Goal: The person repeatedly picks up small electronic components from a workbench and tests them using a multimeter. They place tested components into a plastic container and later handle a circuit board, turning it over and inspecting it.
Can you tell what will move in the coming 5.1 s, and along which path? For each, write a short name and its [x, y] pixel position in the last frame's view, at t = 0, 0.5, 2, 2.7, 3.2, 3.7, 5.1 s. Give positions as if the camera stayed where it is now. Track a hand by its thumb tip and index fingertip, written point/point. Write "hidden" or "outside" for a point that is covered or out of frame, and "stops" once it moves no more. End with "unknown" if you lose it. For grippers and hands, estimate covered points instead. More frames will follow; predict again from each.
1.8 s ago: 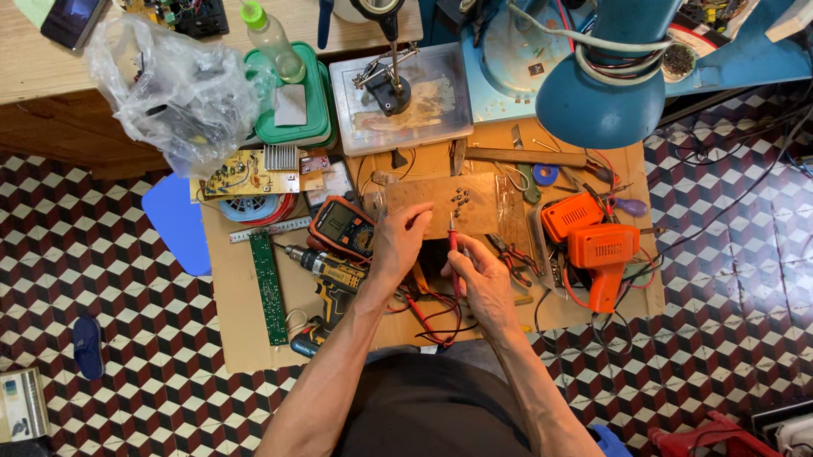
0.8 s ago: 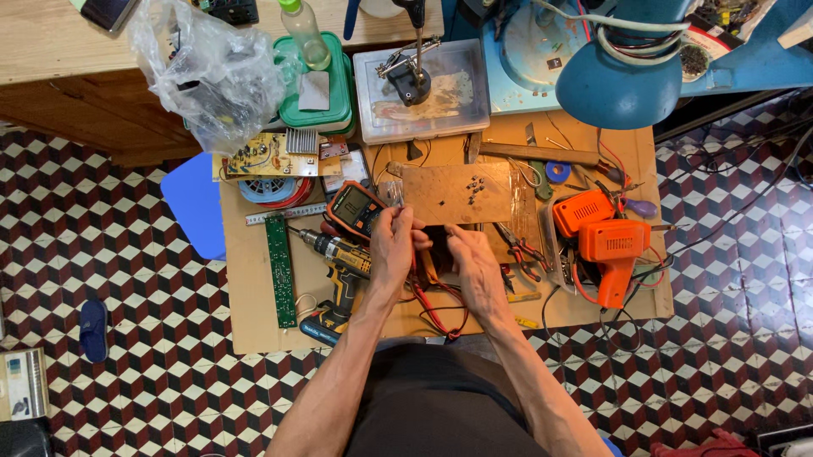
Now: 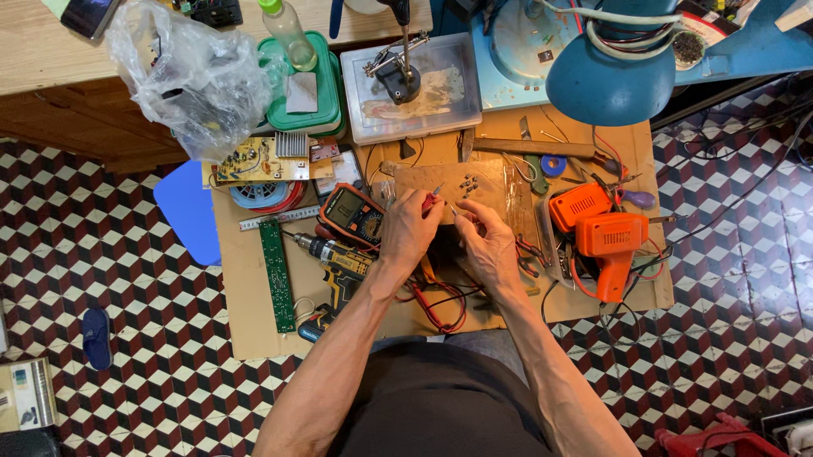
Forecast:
red multimeter probe: [428, 203] [430, 205] hidden hidden hidden hidden [487, 233]
left hand: [440, 203]/[428, 203] [442, 203]/[431, 207] [442, 214]/[443, 208] [445, 218]/[443, 212] [444, 219]/[445, 212] [446, 214]/[445, 208] [483, 254]/[474, 271]
right hand: [458, 222]/[459, 206] [458, 220]/[456, 205] [463, 220]/[458, 210] [462, 223]/[460, 214] [463, 225]/[460, 214] [463, 221]/[460, 213] [538, 246]/[526, 250]

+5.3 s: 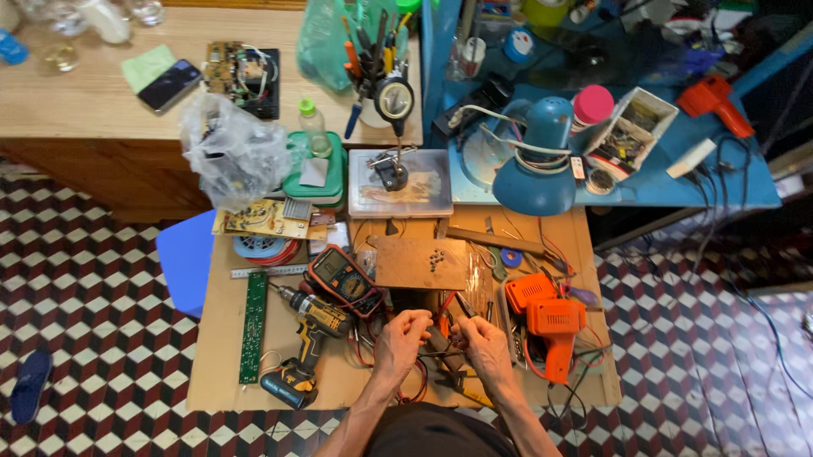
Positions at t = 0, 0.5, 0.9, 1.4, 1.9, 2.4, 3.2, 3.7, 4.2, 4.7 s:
clear plastic bag: [236, 150] [236, 150] [236, 150] [236, 150] [236, 150] [230, 154] [248, 165] [242, 145] [238, 138] [254, 152]
left hand: [424, 315]/[427, 318] [383, 337]/[418, 319] [352, 289]/[364, 306] [352, 289]/[343, 309] [347, 266]/[367, 296] [246, 189]/[176, 176] [259, 225]/[258, 191] [246, 190]/[241, 185] [266, 212]/[275, 153] [257, 153]/[251, 148]
right hand: [461, 316]/[455, 334] [419, 332]/[411, 300] [405, 337]/[403, 330] [403, 341]/[404, 336] [398, 301]/[395, 296] [413, 320]/[411, 317] [390, 333]/[393, 331] [381, 334]/[385, 331] [387, 338]/[391, 336] [381, 345]/[388, 339]

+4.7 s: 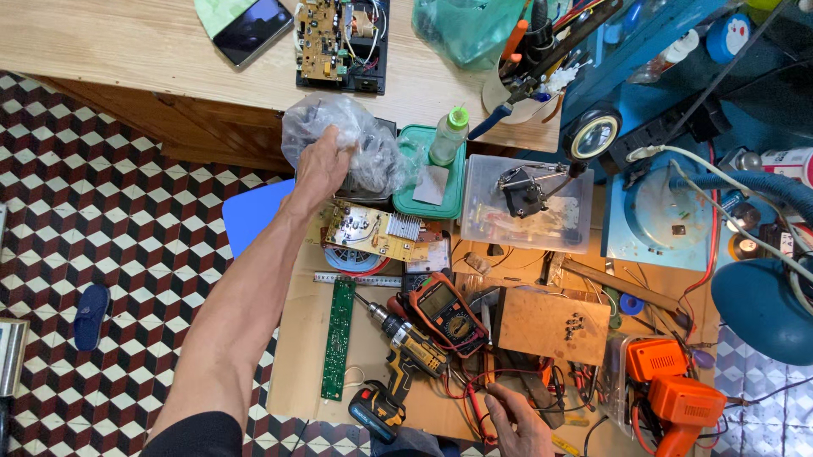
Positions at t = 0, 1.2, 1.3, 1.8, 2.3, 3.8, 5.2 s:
clear plastic bag: [346, 145] [347, 143] [349, 143] [350, 146] [341, 142] [385, 172] [385, 172]
left hand: [350, 148]/[340, 138] [377, 155]/[382, 121] [373, 153]/[386, 128] [397, 184]/[385, 181] [387, 190]/[379, 170] [545, 380]/[543, 370] [528, 347]/[528, 345]
right hand: [491, 402]/[494, 389] [491, 412]/[499, 395] [490, 410]/[498, 398] [488, 405]/[494, 391] [487, 410]/[494, 386] [653, 412]/[629, 410] [635, 387]/[615, 379]

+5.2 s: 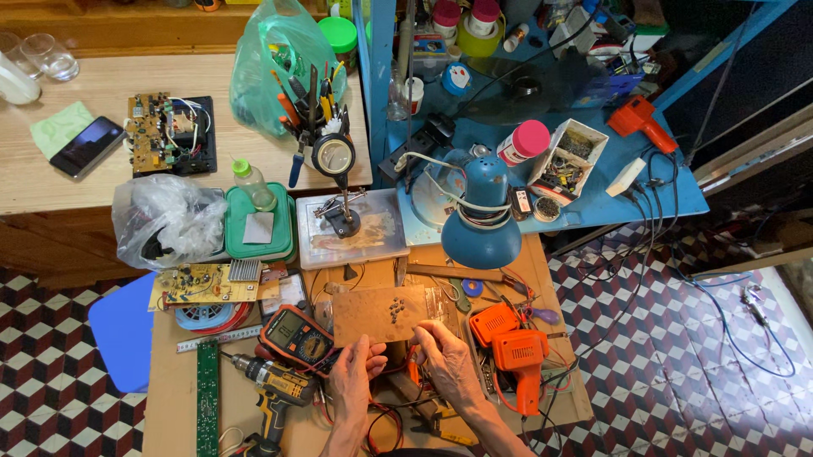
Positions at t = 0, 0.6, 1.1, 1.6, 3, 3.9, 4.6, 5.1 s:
left hand: [360, 337]/[371, 340] [363, 336]/[376, 342] [372, 334]/[378, 339] [366, 325]/[367, 328] [370, 318]/[363, 303] [380, 360]/[402, 355] [382, 342]/[399, 337] [389, 355]/[401, 351]
right hand: [420, 333]/[413, 335] [416, 336]/[411, 336] [417, 338]/[413, 336] [430, 337]/[425, 344] [433, 275]/[433, 269] [389, 313]/[383, 293] [388, 364]/[376, 346] [431, 389]/[424, 373]

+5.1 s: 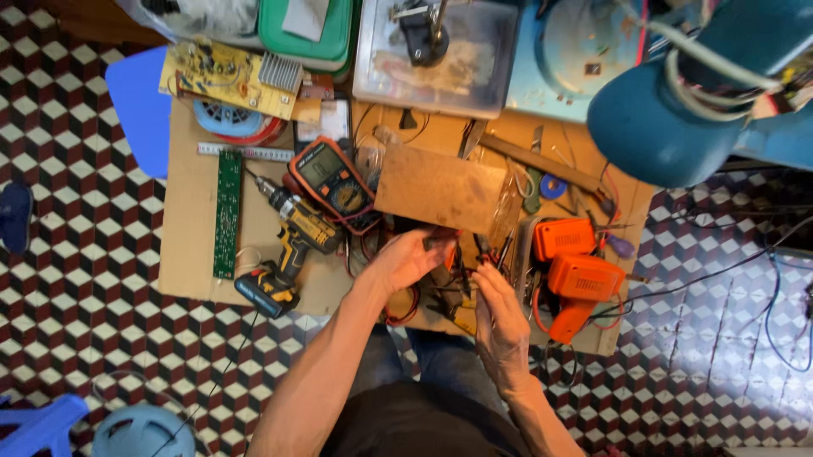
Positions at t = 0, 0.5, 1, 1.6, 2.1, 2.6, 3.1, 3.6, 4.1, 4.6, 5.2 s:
bunch of small black components: hidden hidden hidden [538, 16] [541, 27] [544, 40] [547, 53] stops
left hand: [430, 230]/[445, 229] [443, 177]/[455, 188] [529, 72]/[526, 71] [550, 50]/[544, 45] [558, 43]/[567, 24] [561, 50]/[576, 11] [522, 31]/outside [529, 121]/[536, 98] [538, 123]/[543, 86] [544, 116]/[554, 87] [539, 121]/[549, 84]
right hand: [479, 297]/[477, 277] [522, 252]/[514, 242] [590, 139]/[598, 128] [599, 91]/[612, 77] [573, 116]/[578, 96] [580, 113]/[580, 89] [568, 145]/[575, 124] [564, 137]/[583, 110] [553, 141]/[577, 104] [556, 151]/[577, 105] [523, 251]/[550, 222]

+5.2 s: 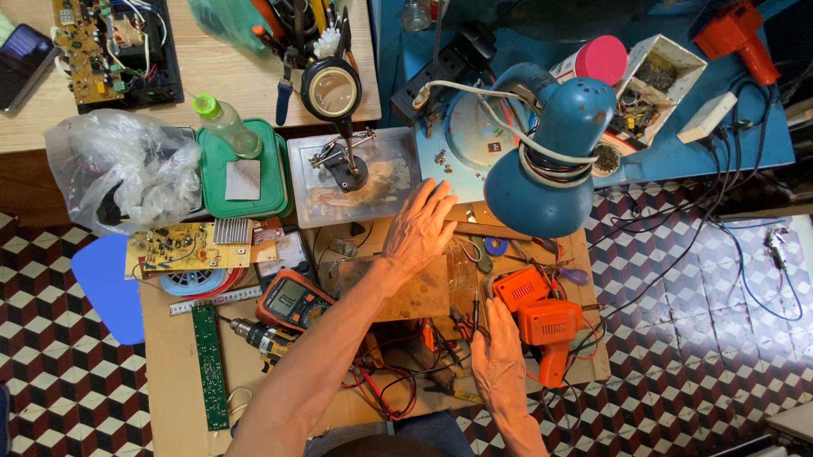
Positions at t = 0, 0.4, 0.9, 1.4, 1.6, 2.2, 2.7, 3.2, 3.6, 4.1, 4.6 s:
long green and brown circuit board: [210, 366] [210, 366] [210, 366] [210, 366] [210, 366] [189, 374] [179, 374] [204, 429] [329, 372] [417, 322] [440, 343]
left hand: [453, 225]/[450, 196] [462, 228]/[461, 194] [184, 372]/[213, 377] [225, 456]/[224, 444] outside [210, 414]/[192, 406] [198, 399]/[171, 391] [182, 446]/[226, 421] [293, 385]/[339, 377] [385, 325]/[417, 327] [413, 347]/[436, 341]
right hand: [478, 335]/[492, 303] [474, 357]/[487, 324] [434, 393]/[444, 408] outside outside outside outside [303, 411]/[293, 396] [374, 356]/[362, 344] [428, 309]/[424, 301] [441, 339]/[432, 334]

